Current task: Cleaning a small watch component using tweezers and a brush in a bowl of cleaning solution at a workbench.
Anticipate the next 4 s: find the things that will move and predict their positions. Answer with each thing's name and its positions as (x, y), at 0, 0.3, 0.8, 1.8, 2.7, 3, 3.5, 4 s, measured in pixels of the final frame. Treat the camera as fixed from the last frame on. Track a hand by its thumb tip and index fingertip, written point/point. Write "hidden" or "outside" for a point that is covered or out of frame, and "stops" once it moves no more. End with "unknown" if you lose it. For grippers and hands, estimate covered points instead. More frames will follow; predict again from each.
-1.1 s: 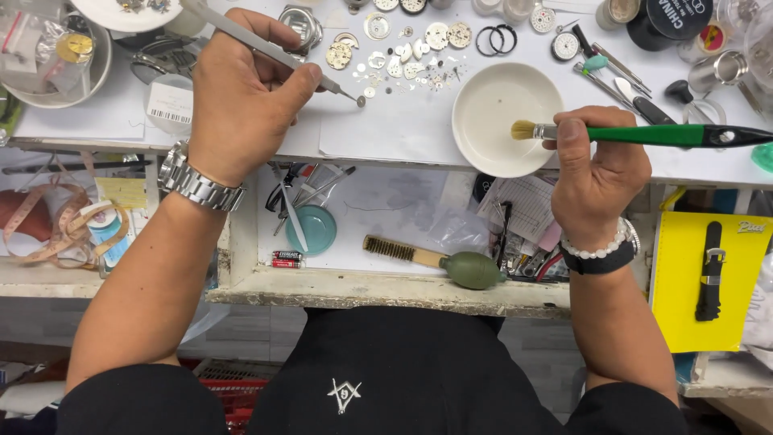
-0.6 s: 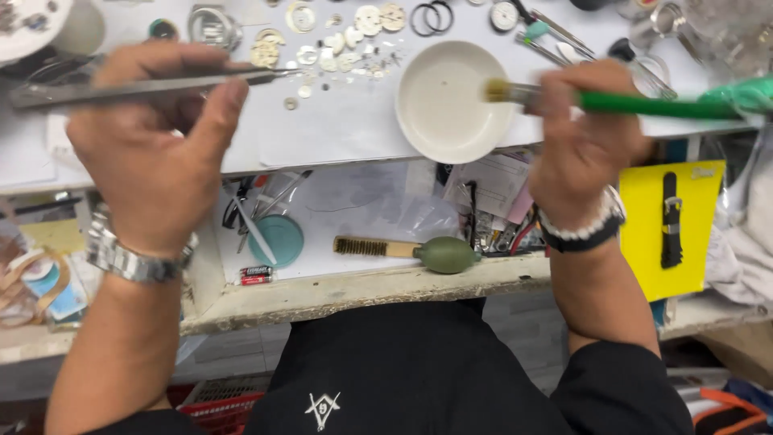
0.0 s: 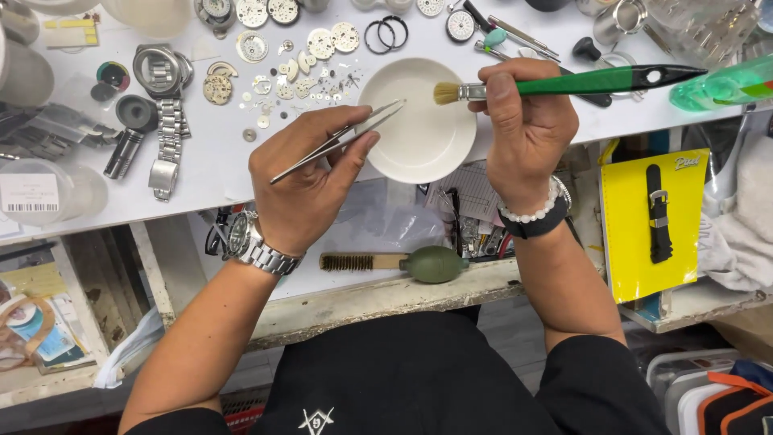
metal tweezers: (338, 141) (340, 139) (343, 137) (344, 154) (342, 158) (341, 160) (378, 209) (347, 141)
green-handled brush: (570, 83) (568, 83) (566, 83) (481, 70) (483, 68) (476, 66) (484, 68) (497, 87)
left hand: (371, 136)/(362, 115) (370, 132)/(364, 113) (373, 134)/(367, 112) (377, 145)/(375, 132) (376, 148)/(374, 137) (376, 149)/(372, 139) (392, 172)/(396, 179) (387, 139)/(378, 137)
right hand: (505, 78)/(492, 78) (503, 77)/(490, 77) (500, 78)/(487, 78) (432, 89)/(434, 87) (429, 91)/(435, 96) (426, 93)/(434, 99) (439, 88)/(444, 94) (433, 105)/(443, 107)

